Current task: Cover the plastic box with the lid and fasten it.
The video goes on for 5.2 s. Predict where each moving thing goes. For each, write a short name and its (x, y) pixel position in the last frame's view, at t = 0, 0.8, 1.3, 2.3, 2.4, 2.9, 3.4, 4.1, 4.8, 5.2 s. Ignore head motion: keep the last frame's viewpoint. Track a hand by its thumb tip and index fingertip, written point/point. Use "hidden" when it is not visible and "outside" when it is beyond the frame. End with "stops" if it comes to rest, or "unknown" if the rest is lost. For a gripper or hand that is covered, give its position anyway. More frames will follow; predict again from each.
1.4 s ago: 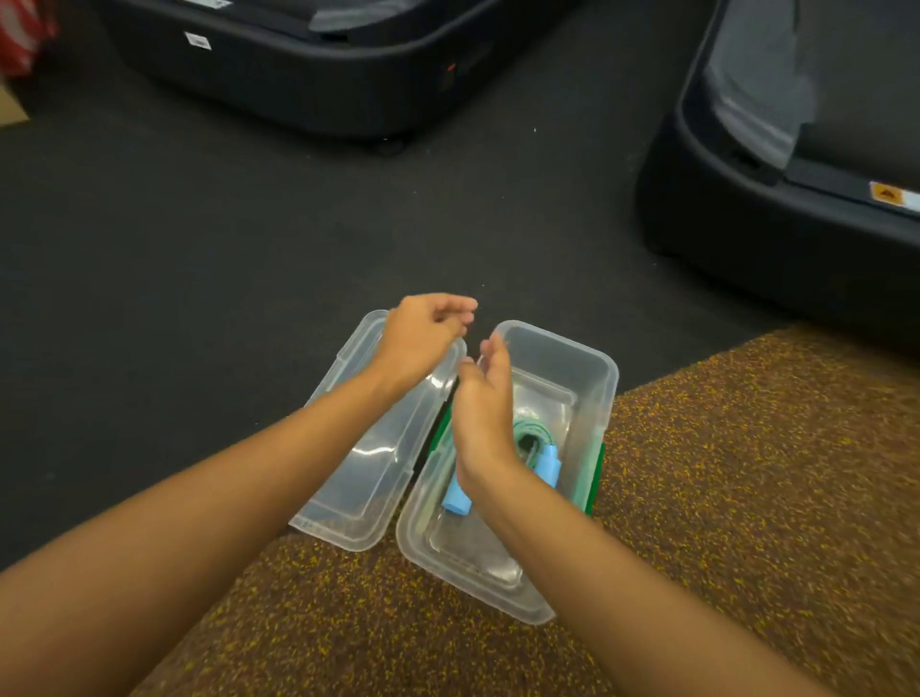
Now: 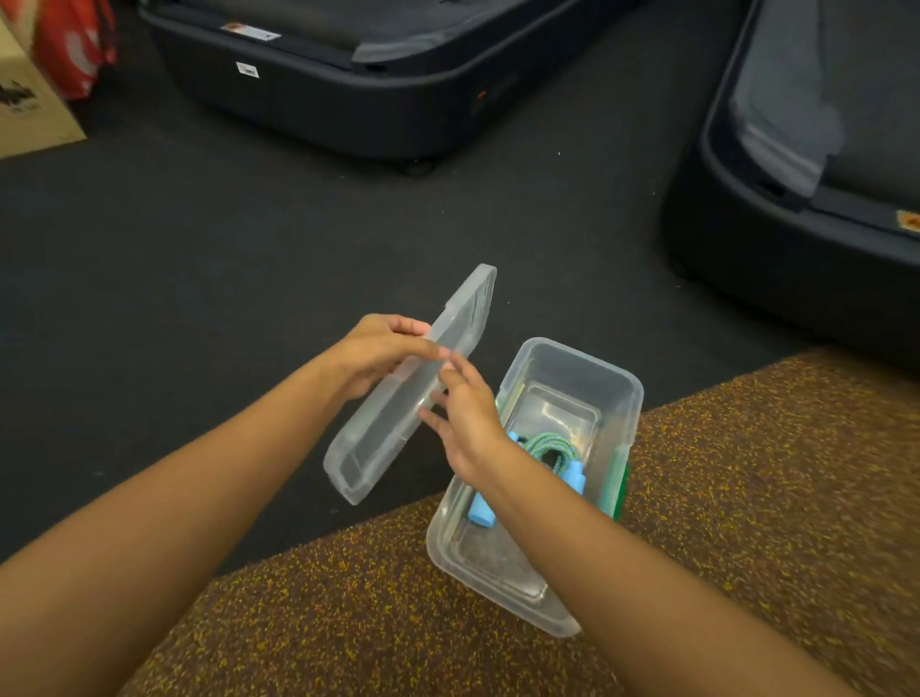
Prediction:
clear plastic lid: (411, 382) (513, 394) (547, 437) (534, 470) stops
left hand: (449, 356)/(440, 338) (505, 362)/(510, 340) (510, 368)/(490, 346) (496, 405)/(495, 390) (498, 407)/(495, 392) (496, 404)/(502, 394) (499, 408)/(499, 394) (476, 405)/(479, 431) (492, 405)/(489, 412) (497, 428)/(483, 399)
right hand: (442, 365)/(443, 350) (549, 368)/(548, 350) (620, 420)/(620, 389) (608, 481)/(612, 458) (611, 484)/(613, 462) (610, 491)/(611, 469) (603, 485)/(601, 461) (650, 483)/(616, 484) (648, 470)/(599, 460) (624, 474)/(630, 452)

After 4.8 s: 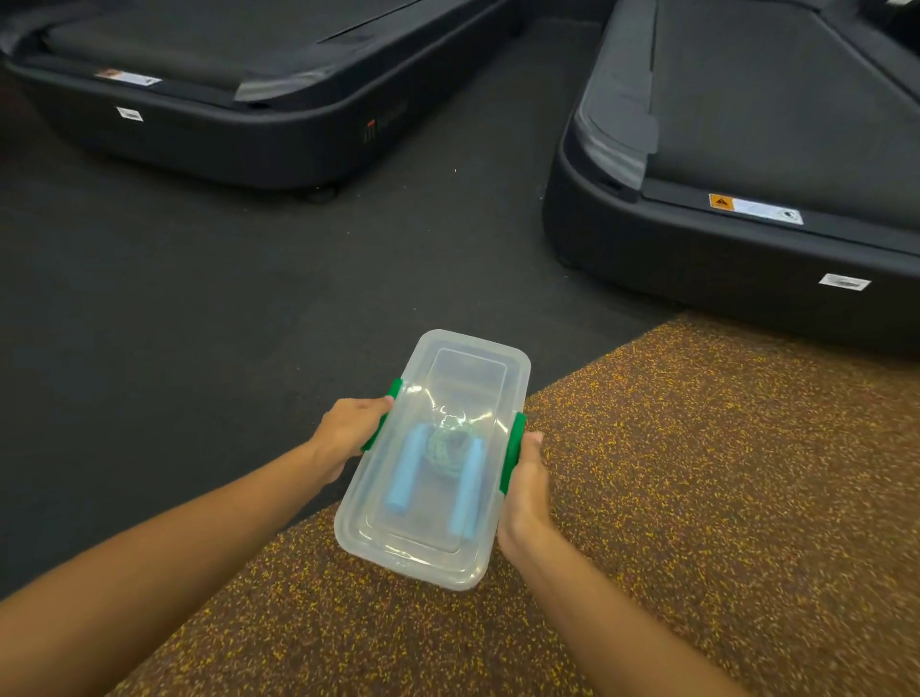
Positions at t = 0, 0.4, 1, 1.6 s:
clear plastic lid: (436, 456) (440, 454) (461, 441) (460, 443)
clear plastic box with green latches: (436, 469) (440, 467) (461, 452) (461, 455)
left hand: (392, 399)/(394, 407) (399, 419)/(387, 396) (418, 408)/(405, 386) (428, 402)/(405, 387)
right hand: (528, 432)/(492, 433) (510, 440)/(519, 421) (529, 418)/(537, 403) (533, 420)/(543, 408)

